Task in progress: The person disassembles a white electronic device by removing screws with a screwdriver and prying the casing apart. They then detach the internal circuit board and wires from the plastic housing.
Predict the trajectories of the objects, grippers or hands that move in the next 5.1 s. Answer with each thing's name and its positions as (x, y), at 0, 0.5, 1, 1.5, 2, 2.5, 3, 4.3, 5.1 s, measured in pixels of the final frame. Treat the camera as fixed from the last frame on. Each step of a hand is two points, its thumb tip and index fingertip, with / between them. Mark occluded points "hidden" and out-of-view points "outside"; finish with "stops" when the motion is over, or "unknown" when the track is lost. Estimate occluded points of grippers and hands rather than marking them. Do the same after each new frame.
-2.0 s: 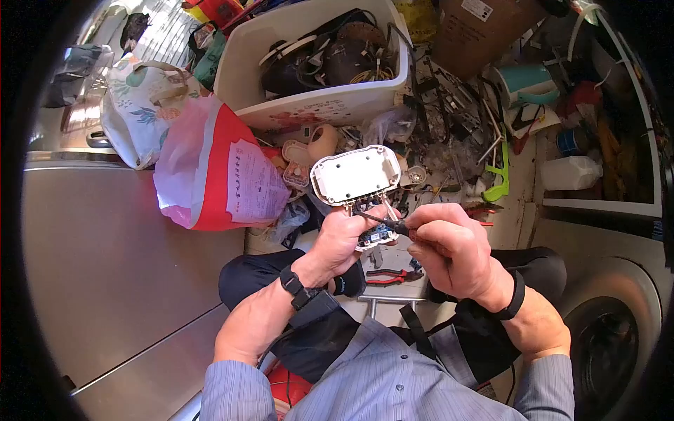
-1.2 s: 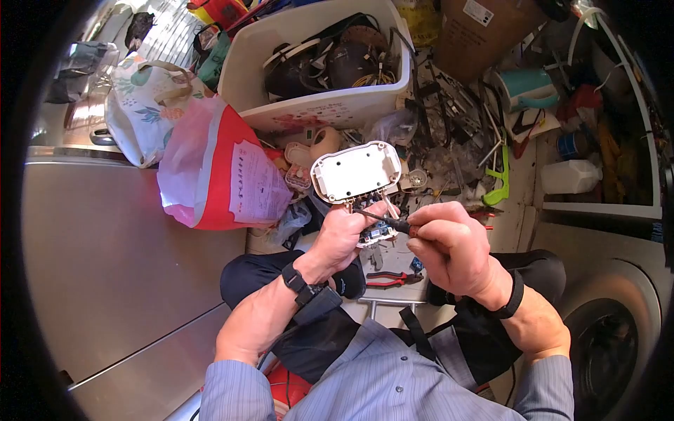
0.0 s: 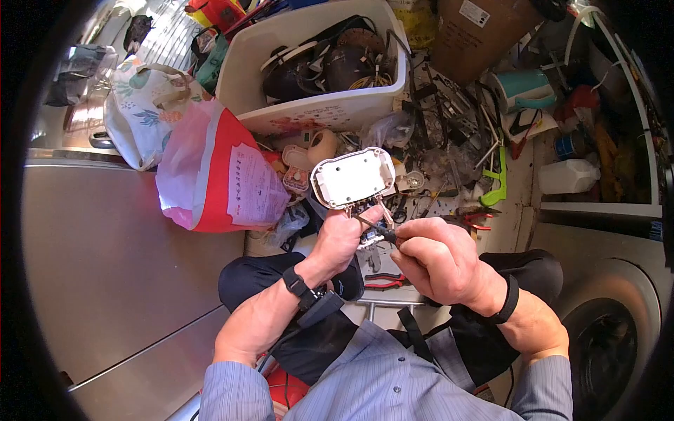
white electronic device with blue circuit board: (356, 189) (359, 189) (360, 189) (360, 191) (365, 198) (370, 215) (371, 203) (371, 219) (383, 246)
red-handled screwdriver: (391, 236) (388, 241) (397, 234) (391, 241) (416, 228) (407, 240) (404, 230) (413, 231) (428, 229)
left hand: (379, 205)/(381, 197) (380, 205)/(380, 194) (385, 216)/(391, 209) (384, 215)/(392, 210) (385, 238)/(395, 221) (385, 245)/(394, 241) (385, 233)/(387, 226) (385, 247)/(394, 238) (392, 270)/(403, 264)
right hand: (392, 254)/(406, 246) (391, 268)/(403, 260) (399, 252)/(413, 244) (398, 267)/(405, 262) (423, 237)/(436, 229) (410, 249)/(422, 243) (407, 236)/(421, 233) (417, 239)/(433, 210) (444, 215)/(452, 208)

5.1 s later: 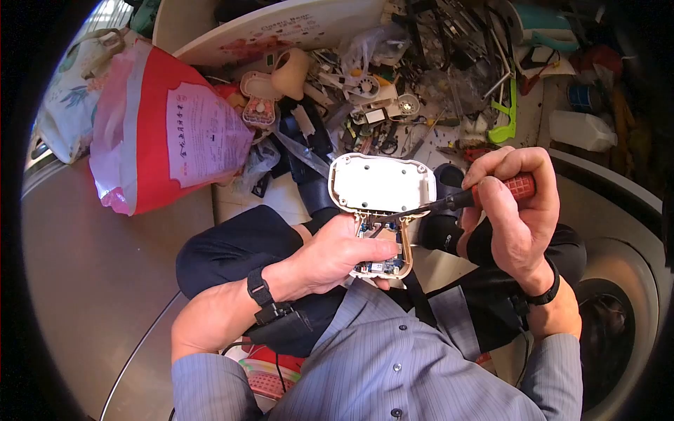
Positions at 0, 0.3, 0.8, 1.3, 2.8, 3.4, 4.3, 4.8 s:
white electronic device with blue circuit board: (381, 206) (384, 211) (389, 213) (386, 204) (378, 190) (379, 184) (366, 160) (360, 145)
red-handled screwdriver: (459, 200) (462, 206) (459, 239) (444, 257) (430, 253) (427, 252) (410, 241) (416, 220)
left hand: (397, 246)/(408, 230) (395, 257)/(408, 238) (396, 262)/(413, 236) (398, 249)/(407, 238) (397, 223)/(397, 211) (400, 209)/(397, 199) (372, 194)/(383, 182) (364, 188)/(369, 175)
right hand: (486, 181)/(499, 172) (485, 189)/(502, 179) (483, 230)/(503, 220) (461, 266)/(475, 281) (429, 269)/(455, 261) (429, 258)/(450, 261) (415, 247)/(443, 257) (424, 230)/(454, 226)

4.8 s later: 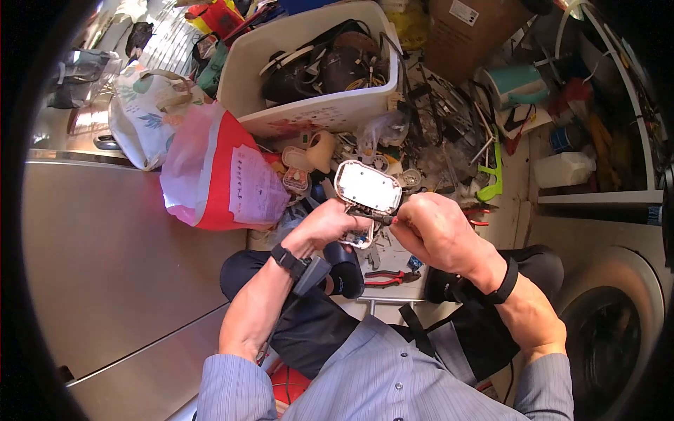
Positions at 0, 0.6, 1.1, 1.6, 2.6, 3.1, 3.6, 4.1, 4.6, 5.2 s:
white electronic device with blue circuit board: (365, 197) (363, 188) (360, 188) (355, 190) (363, 182) stops
red-handled screwdriver: (386, 220) (384, 211) (381, 217) (378, 219) (394, 203) (388, 197) (388, 197) (390, 190) (391, 190) (402, 185)
left hand: (367, 224)/(372, 219) (368, 214)/(371, 204) (364, 216)/(366, 209) (355, 217)/(354, 207) (370, 206)/(369, 196) (369, 207)/(369, 198) (371, 209)/(370, 202) (373, 206)/(373, 201) (372, 203)/(373, 197) (380, 210)/(381, 201)
right hand: (393, 228)/(407, 220) (387, 223)/(402, 209) (386, 226)/(398, 219) (386, 229)/(396, 221) (394, 213)/(410, 201) (395, 204)/(408, 199) (401, 205)/(409, 192) (394, 193)/(407, 177) (395, 193)/(407, 184) (401, 190)/(408, 176)

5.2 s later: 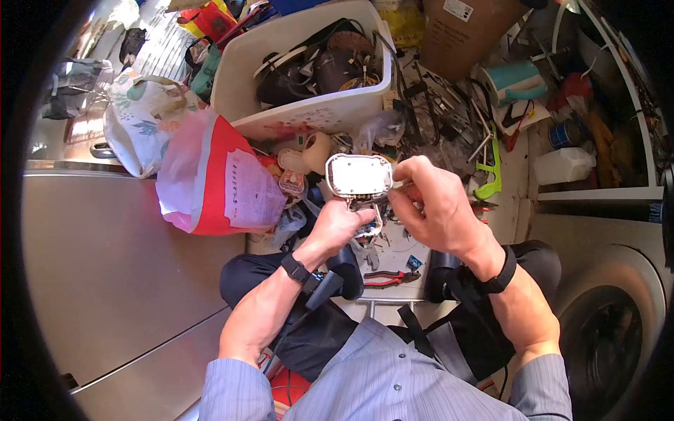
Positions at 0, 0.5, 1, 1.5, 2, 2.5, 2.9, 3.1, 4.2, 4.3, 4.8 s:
white electronic device with blue circuit board: (359, 186) (362, 188) (359, 185) (361, 185) (362, 186) (360, 184) (358, 182) (358, 181) (360, 181) (359, 180) (349, 176)
red-handled screwdriver: (395, 189) (401, 186) (401, 185) (401, 184) (404, 186) (403, 184) (403, 188) (405, 182) (423, 170) (423, 170) (428, 168)
left hand: (375, 213)/(377, 203) (376, 215)/(378, 205) (376, 211)/(377, 194) (375, 211)/(376, 193) (376, 208)/(377, 191) (377, 213)/(377, 196) (377, 211)/(377, 190) (378, 206)/(375, 182) (381, 214)/(380, 192) (380, 212)/(381, 192) (367, 190)/(370, 186)
right hand: (394, 195)/(401, 181) (401, 181)/(407, 173) (400, 184)/(402, 171) (399, 189)/(398, 170) (405, 189)/(399, 165) (408, 186)/(402, 170) (404, 191)/(403, 166) (404, 185)/(406, 159) (441, 156)/(442, 133) (439, 155)/(444, 134) (447, 147)/(448, 136)

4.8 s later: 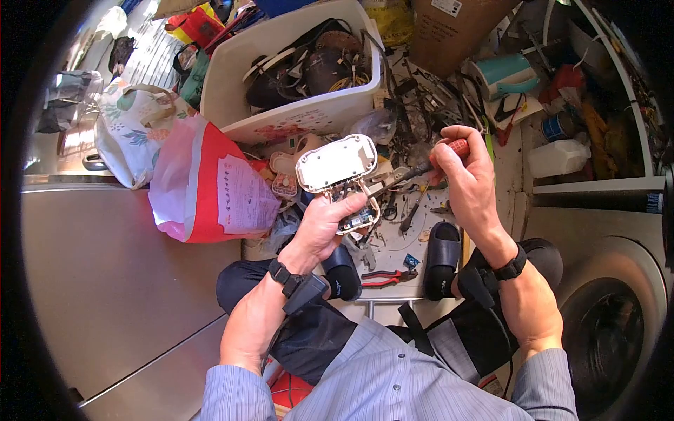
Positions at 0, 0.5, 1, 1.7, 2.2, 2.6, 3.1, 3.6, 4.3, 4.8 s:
white electronic device with blue circuit board: (341, 179) (329, 175) (315, 171) (292, 181) (296, 202) (296, 207) (300, 205) (301, 203) stops
red-handled screwdriver: (421, 168) (430, 168) (393, 216) (371, 225) (367, 223) (357, 225) (360, 222) (358, 224) (356, 234) (352, 242)
left hand: (359, 193)/(363, 189) (346, 187)/(357, 177) (337, 183)/(348, 172) (311, 182)/(319, 175) (315, 206)/(323, 201) (315, 212)/(324, 208) (319, 210)/(328, 207) (319, 210)/(328, 207) (320, 208)/(327, 204) (319, 206)/(328, 201)
right hand: (440, 146)/(440, 135) (451, 146)/(452, 131) (405, 224)/(413, 210) (380, 242)/(383, 232) (384, 228)/(383, 223) (367, 235)/(369, 220) (370, 231)/(375, 211) (366, 234)/(372, 214) (364, 247)/(365, 229) (358, 262)/(360, 247)

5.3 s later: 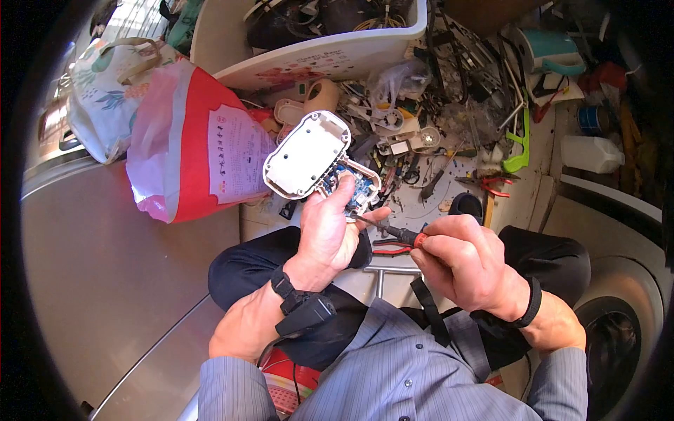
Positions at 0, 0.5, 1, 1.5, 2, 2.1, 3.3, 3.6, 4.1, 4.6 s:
white electronic device with blue circuit board: (318, 164) (318, 165) (319, 165) (322, 164) (327, 161) (327, 158) (320, 138) (315, 131) stops
red-handled screwdriver: (406, 236) (403, 246) (404, 250) (408, 245) (416, 226) (406, 239) (405, 246) (395, 223) (397, 214) (405, 197)
right hand: (411, 253)/(426, 241) (410, 262)/(417, 258) (412, 273)/(416, 264) (413, 266)/(423, 255) (422, 236)/(440, 230) (412, 252)/(431, 250) (400, 245)/(426, 243) (405, 238)/(428, 235) (399, 217)/(420, 215) (405, 197)/(434, 188)

